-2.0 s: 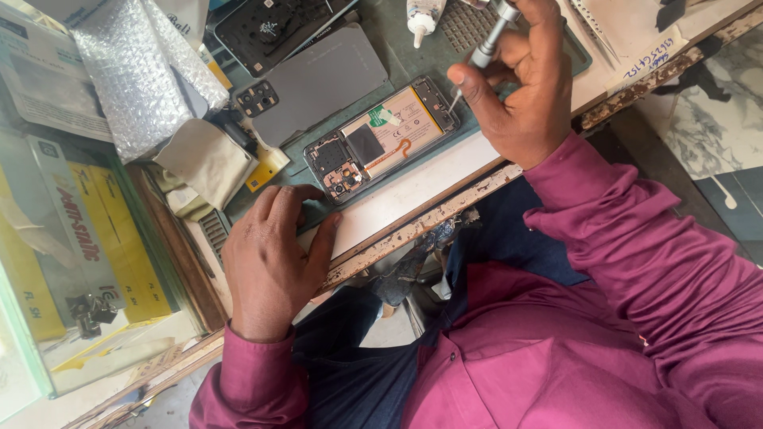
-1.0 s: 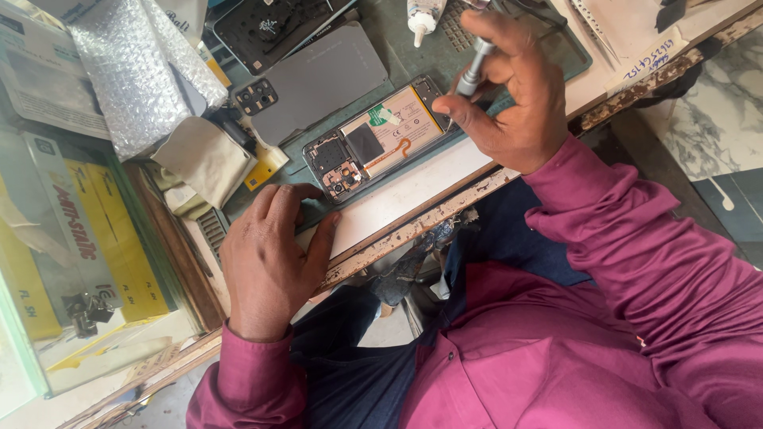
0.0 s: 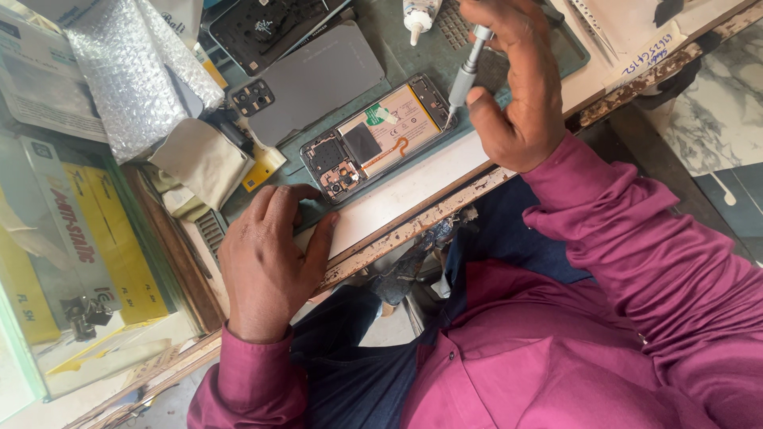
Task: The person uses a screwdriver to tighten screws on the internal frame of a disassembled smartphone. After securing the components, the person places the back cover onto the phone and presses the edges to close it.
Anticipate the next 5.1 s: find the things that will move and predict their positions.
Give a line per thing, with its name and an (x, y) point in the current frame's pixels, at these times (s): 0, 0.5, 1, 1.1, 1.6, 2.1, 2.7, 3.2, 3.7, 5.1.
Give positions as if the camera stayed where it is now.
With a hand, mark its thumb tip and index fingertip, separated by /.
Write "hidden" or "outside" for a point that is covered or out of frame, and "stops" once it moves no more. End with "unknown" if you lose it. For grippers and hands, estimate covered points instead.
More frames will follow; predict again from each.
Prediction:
silver precision screwdriver: (464, 81) (464, 80) (465, 77) (464, 78) (464, 78) (463, 78) (464, 74) (462, 75) (384, 147) (478, 38)
right hand: (459, 87)/(475, 15) (469, 78)/(479, 12) (465, 83)/(479, 10) (469, 79)/(481, 11) (449, 96)/(471, 22) (437, 101)/(471, 17) (436, 96)/(473, 11) (443, 93)/(476, 9) (416, 127)/(409, 98) (512, 27)/(505, 14)

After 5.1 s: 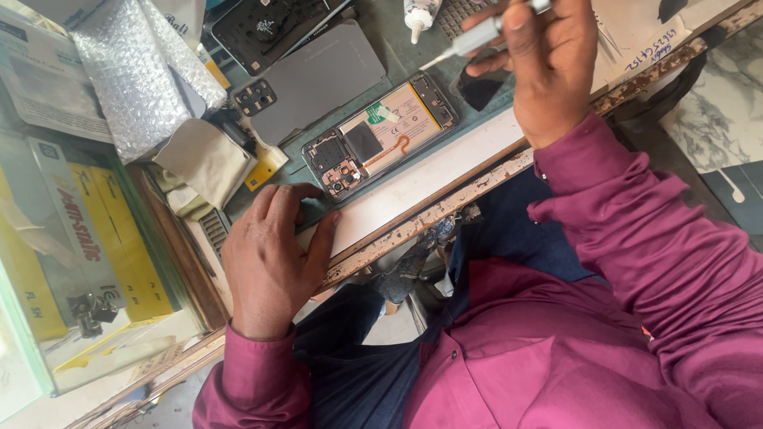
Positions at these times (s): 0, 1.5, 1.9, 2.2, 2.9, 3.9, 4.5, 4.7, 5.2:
silver precision screwdriver: (479, 36) (464, 88) (460, 88) (468, 77) (466, 83) (468, 78) (467, 68) (465, 74) (375, 124)
right hand: (514, 23)/(507, 11) (443, 109)/(465, 35) (443, 108)/(467, 33) (456, 94)/(476, 28) (454, 94)/(473, 28) (438, 103)/(471, 18) (447, 86)/(484, 10) (442, 89)/(480, 13) (360, 149)/(370, 65)

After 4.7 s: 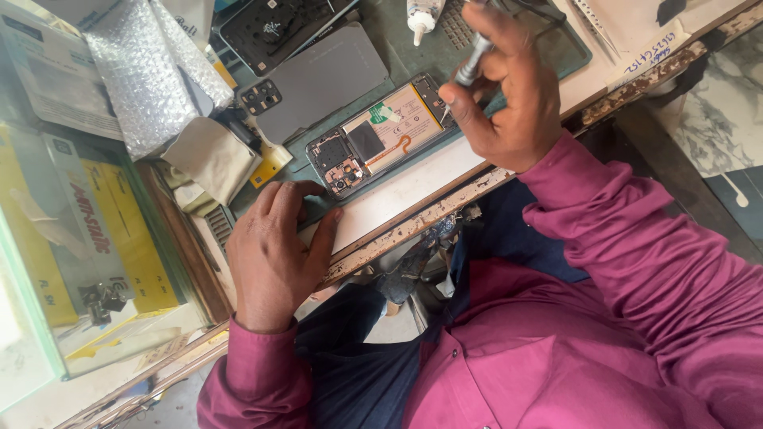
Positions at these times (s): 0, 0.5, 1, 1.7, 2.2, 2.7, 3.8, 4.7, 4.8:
silver precision screwdriver: (466, 75) (377, 123) (363, 117) (360, 117) (359, 118) (355, 115) stops
right hand: (443, 89)/(481, 15) (362, 147)/(373, 66) (349, 144)/(348, 64) (344, 146)/(338, 66) (345, 146)/(337, 78) (356, 126)/(333, 66) (348, 135)/(338, 66) (348, 140)/(339, 78) (349, 131)/(334, 74)

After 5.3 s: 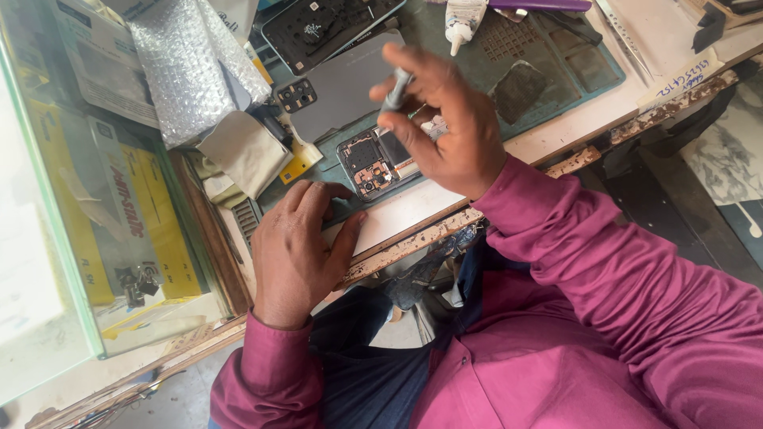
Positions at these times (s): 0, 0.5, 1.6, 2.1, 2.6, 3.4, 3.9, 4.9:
silver precision screwdriver: (393, 98) (385, 106) (375, 101) (366, 96) stops
right hand: (380, 118)/(393, 52) (377, 120)/(374, 62) (358, 121)/(349, 60) (353, 125)/(339, 59) (374, 99)/(338, 45) (373, 101)/(348, 36) (378, 100)/(342, 34) (363, 103)/(344, 35)

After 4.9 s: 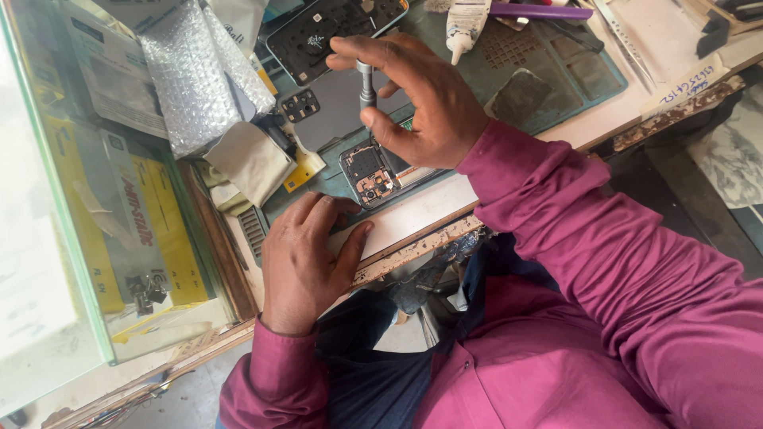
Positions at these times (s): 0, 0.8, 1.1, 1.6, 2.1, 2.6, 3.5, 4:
right hand: (367, 111)/(348, 45) (370, 111)/(349, 43) (371, 109)/(350, 42) (386, 103)/(349, 42) (388, 100)/(346, 39) (378, 102)/(351, 41) (351, 127)/(334, 69) (357, 122)/(337, 65)

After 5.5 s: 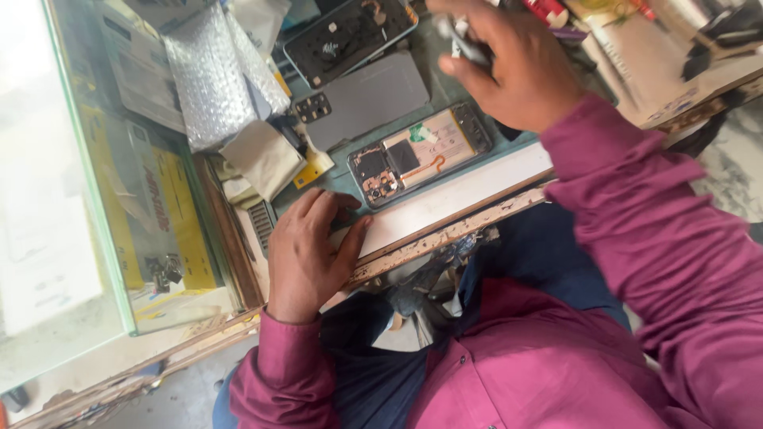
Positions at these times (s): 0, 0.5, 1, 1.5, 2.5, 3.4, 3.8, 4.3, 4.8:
silver precision screwdriver: (469, 46) (520, 64) hidden hidden (523, 67) stops
smartphone back cover: (364, 101) (364, 101) (364, 101) (370, 105) (430, 156) (427, 150) stops
left hand: (365, 220)/(351, 209) (366, 215)/(352, 206) (327, 140)/(291, 96) (321, 140)/(292, 77) (378, 197)/(355, 156) (376, 205)/(346, 157) (372, 199)/(345, 159) (372, 201)/(346, 158) (379, 201)/(347, 155)
right hand: (450, 64)/(459, 26) (508, 81)/(499, 46) (453, 135)/(459, 95) (454, 127)/(458, 94) (441, 178)/(455, 109) (453, 159)/(453, 115) (463, 147)/(453, 115) (444, 160)/(439, 119) (442, 166)/(435, 119)

